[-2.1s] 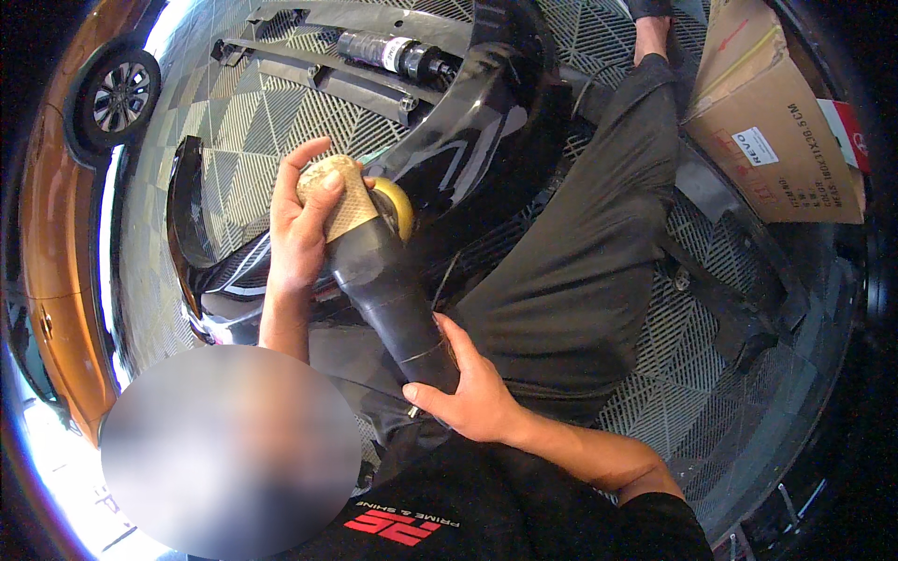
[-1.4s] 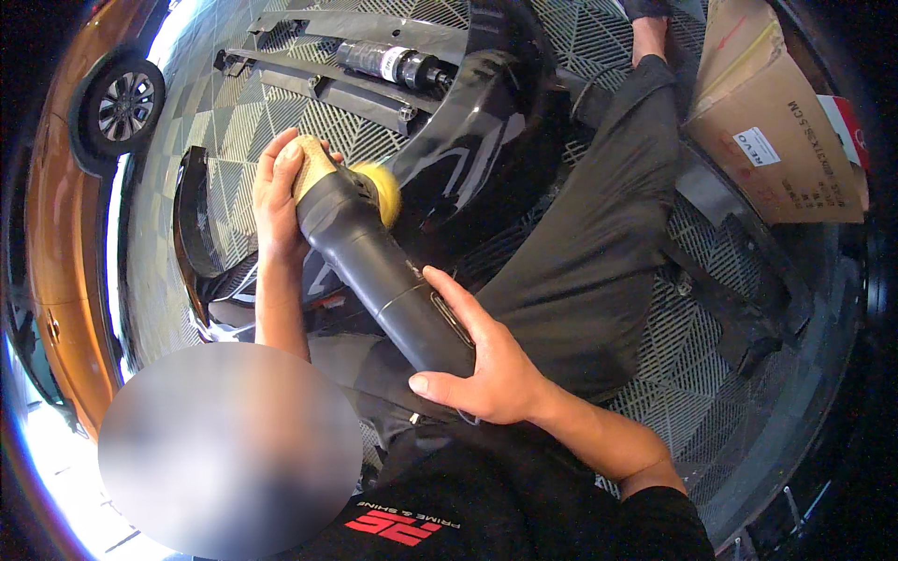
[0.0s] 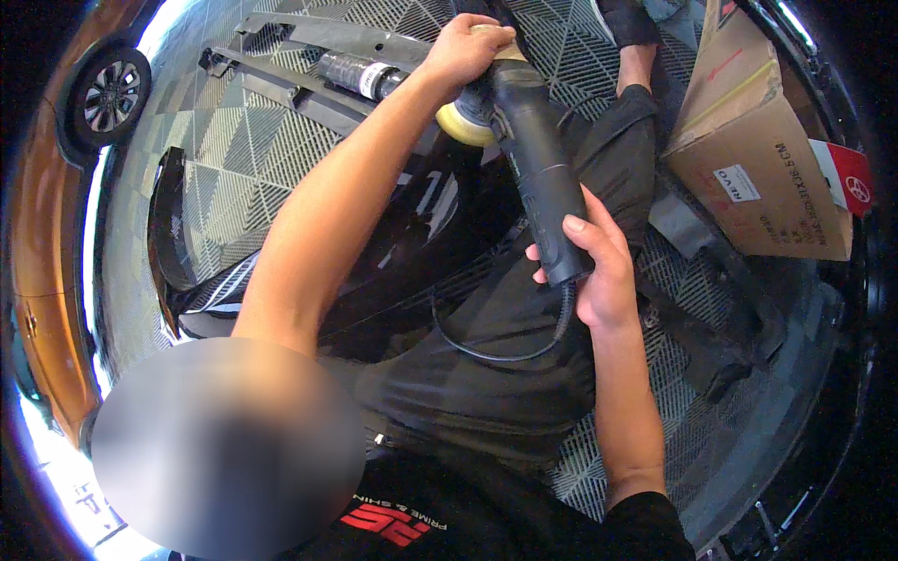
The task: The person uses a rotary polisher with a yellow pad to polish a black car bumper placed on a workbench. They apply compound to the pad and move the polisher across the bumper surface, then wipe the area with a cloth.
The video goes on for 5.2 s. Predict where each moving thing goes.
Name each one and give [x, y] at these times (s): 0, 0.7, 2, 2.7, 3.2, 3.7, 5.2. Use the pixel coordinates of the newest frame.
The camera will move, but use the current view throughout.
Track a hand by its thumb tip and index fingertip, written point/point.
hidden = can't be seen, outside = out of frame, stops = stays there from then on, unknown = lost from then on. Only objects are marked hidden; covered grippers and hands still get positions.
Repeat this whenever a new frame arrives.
black rotary polisher with yellow pad: [530, 151] [532, 113] [509, 143] [462, 183] [401, 230] [356, 272] [341, 328]
left hand: [513, 29]/[501, 29] [516, 7]/[524, 20] [481, 22]/[476, 23] [429, 56]/[423, 51] [359, 101]/[364, 92] [303, 155]/[308, 135] [279, 260]/[268, 227]
right hand: [572, 219]/[560, 182] [572, 155]/[561, 130] [536, 202]/[545, 161] [497, 281]/[510, 219] [433, 347]/[462, 273] [398, 386]/[424, 307] [394, 427]/[415, 360]

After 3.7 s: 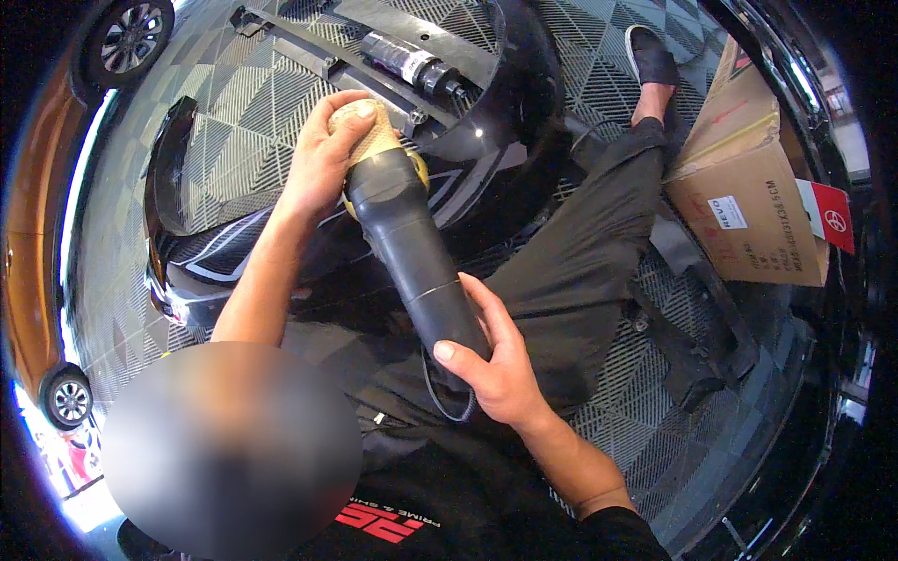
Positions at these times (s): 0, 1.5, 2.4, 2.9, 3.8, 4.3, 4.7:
black rotary polisher with yellow pad: [401, 231] [370, 288] [558, 160] [586, 159] [438, 239] [374, 275] [467, 233]
left hand: [366, 110]/[367, 95] [326, 204]/[315, 171] [581, 67]/[566, 58] [612, 82]/[604, 85] [442, 125]/[435, 107] [346, 174]/[342, 149] [459, 116]/[447, 103]
right hand: [434, 348]/[459, 276] [404, 402]/[428, 336] [560, 235]/[573, 198] [596, 191]/[595, 173] [430, 372]/[474, 293] [402, 397]/[432, 320] [467, 364]/[505, 287]

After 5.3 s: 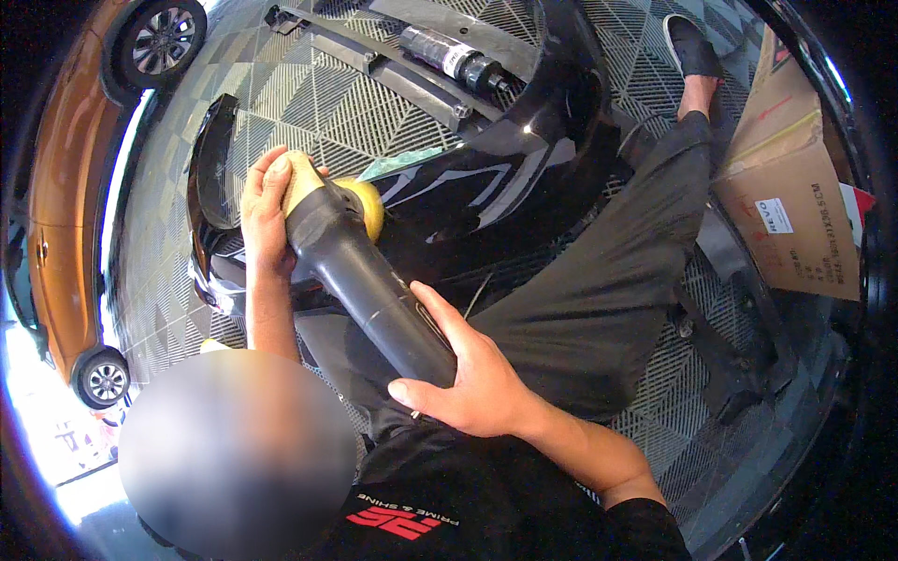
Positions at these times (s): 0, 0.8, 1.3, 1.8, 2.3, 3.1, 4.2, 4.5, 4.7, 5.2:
black rotary polisher with yellow pad: [356, 266] [487, 198] [591, 133] [613, 100] [636, 113] [556, 198] [633, 195] [616, 233] [594, 254] [542, 302]
left hand: [284, 158]/[288, 144] [440, 75]/[435, 67] [559, 27]/[538, 25] [582, 5]/[578, 17] [622, 26]/[614, 32] [590, 91]/[581, 76] [677, 124]/[670, 119] [676, 163]/[672, 153] [672, 192]/[669, 179] [636, 253]/[645, 237]
right hand: [397, 391]/[422, 284] [517, 332]/[548, 246] [628, 211]/[626, 168] [659, 139]/[642, 121] [668, 149]/[652, 135] [514, 323]/[567, 257] [632, 227]/[626, 215] [584, 275]/[589, 256] [548, 296]/[551, 279] [468, 351]/[467, 328]

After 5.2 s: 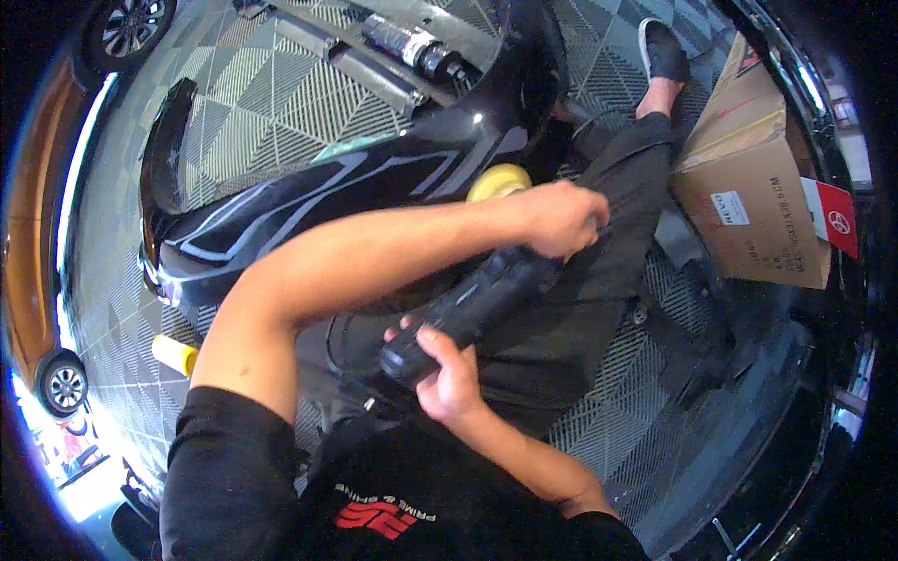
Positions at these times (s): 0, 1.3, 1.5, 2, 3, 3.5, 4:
black rotary polisher with yellow pad: [494, 286] [485, 288] [474, 292] [495, 187] [536, 241] [486, 271] [512, 262]
left hand: [589, 238]/[598, 223] [580, 220]/[588, 199] [565, 200]/[568, 172] [442, 99]/[413, 80] [502, 300]/[474, 258] [452, 335]/[419, 297] [470, 321]/[443, 282]
right hand: [420, 337]/[417, 314] [413, 348]/[413, 329] [416, 367]/[420, 346] [543, 298]/[539, 243] [631, 238]/[606, 195] [592, 256]/[567, 214] [613, 261]/[590, 214]

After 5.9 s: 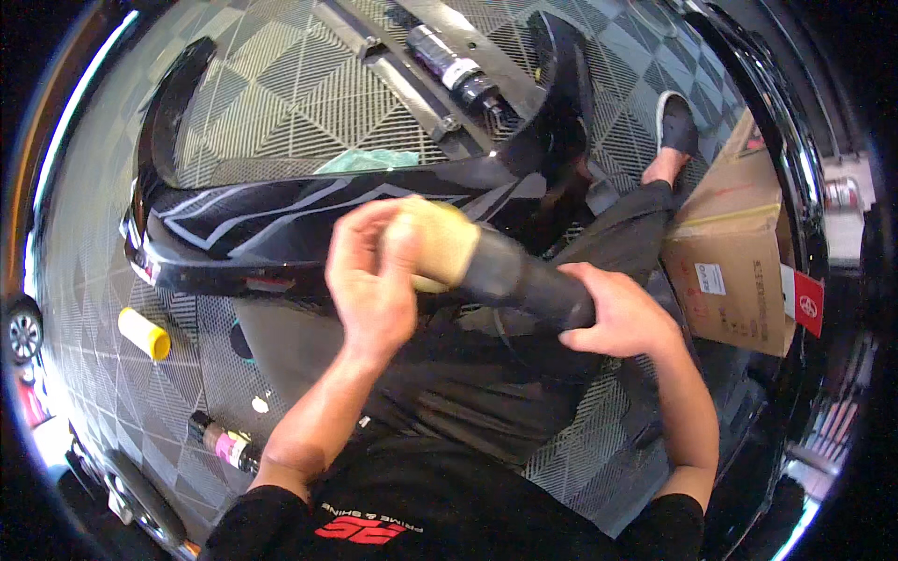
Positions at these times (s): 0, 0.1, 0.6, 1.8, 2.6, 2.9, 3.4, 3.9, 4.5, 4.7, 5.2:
black rotary polisher with yellow pad: [491, 269] [459, 256] [592, 219] [332, 269] [511, 228] [541, 221] [348, 240] [311, 263] [431, 269] [350, 284] [269, 313]
left hand: [420, 225]/[406, 202] [362, 181]/[368, 164] [608, 172]/[578, 114] [340, 230]/[273, 167] [547, 179]/[515, 113] [582, 180]/[560, 118] [361, 172]/[331, 120] [311, 213]/[271, 158] [464, 247]/[420, 161] [366, 267]/[296, 183] [280, 308]/[214, 264]
right hand: [577, 332]/[568, 273] [531, 349]/[533, 279] [594, 297]/[602, 260] [376, 403]/[391, 281] [529, 327]/[548, 245] [552, 301]/[561, 239] [346, 348]/[392, 235] [342, 378]/[364, 266] [450, 381]/[457, 332] [381, 403]/[391, 325] [341, 416]/[331, 323]

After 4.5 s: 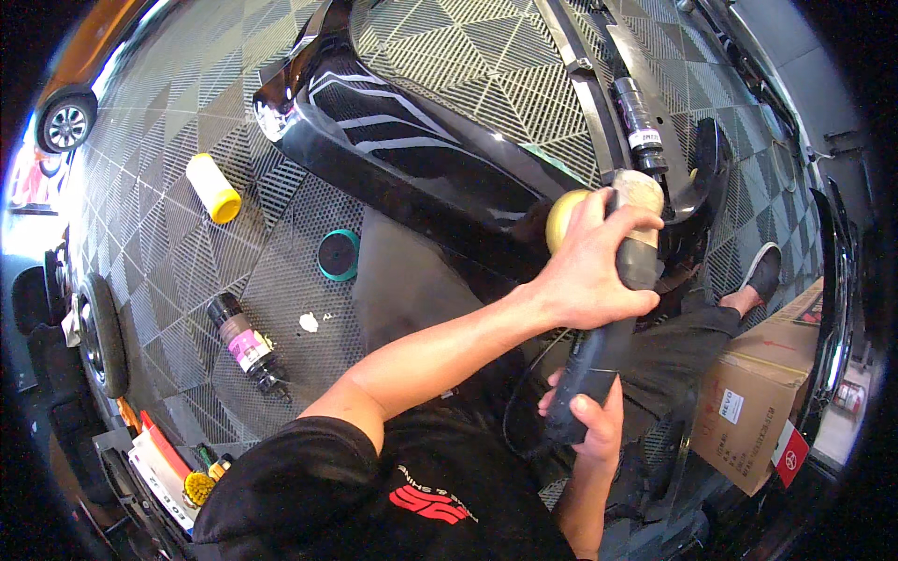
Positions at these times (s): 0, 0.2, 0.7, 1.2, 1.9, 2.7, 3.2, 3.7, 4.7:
black rotary polisher with yellow pad: [606, 300] [548, 278] [446, 259] [563, 290] [515, 309] [374, 236] [341, 225] [289, 191] [281, 162]
left hand: [643, 298]/[648, 217] [574, 273]/[568, 170] [473, 263]/[419, 179] [585, 296]/[508, 182] [487, 309]/[445, 257] [326, 209]/[298, 184] [300, 193]/[266, 169] [249, 156]/[230, 139] [234, 106]/[221, 103]
right hand: [575, 396]/[579, 357] [514, 392]/[533, 326] [457, 389]/[481, 297] [551, 412]/[569, 344] [564, 400]/[576, 325] [439, 344]/[451, 251] [403, 333]/[417, 245] [329, 284]/[345, 197] [309, 252]/[321, 159]

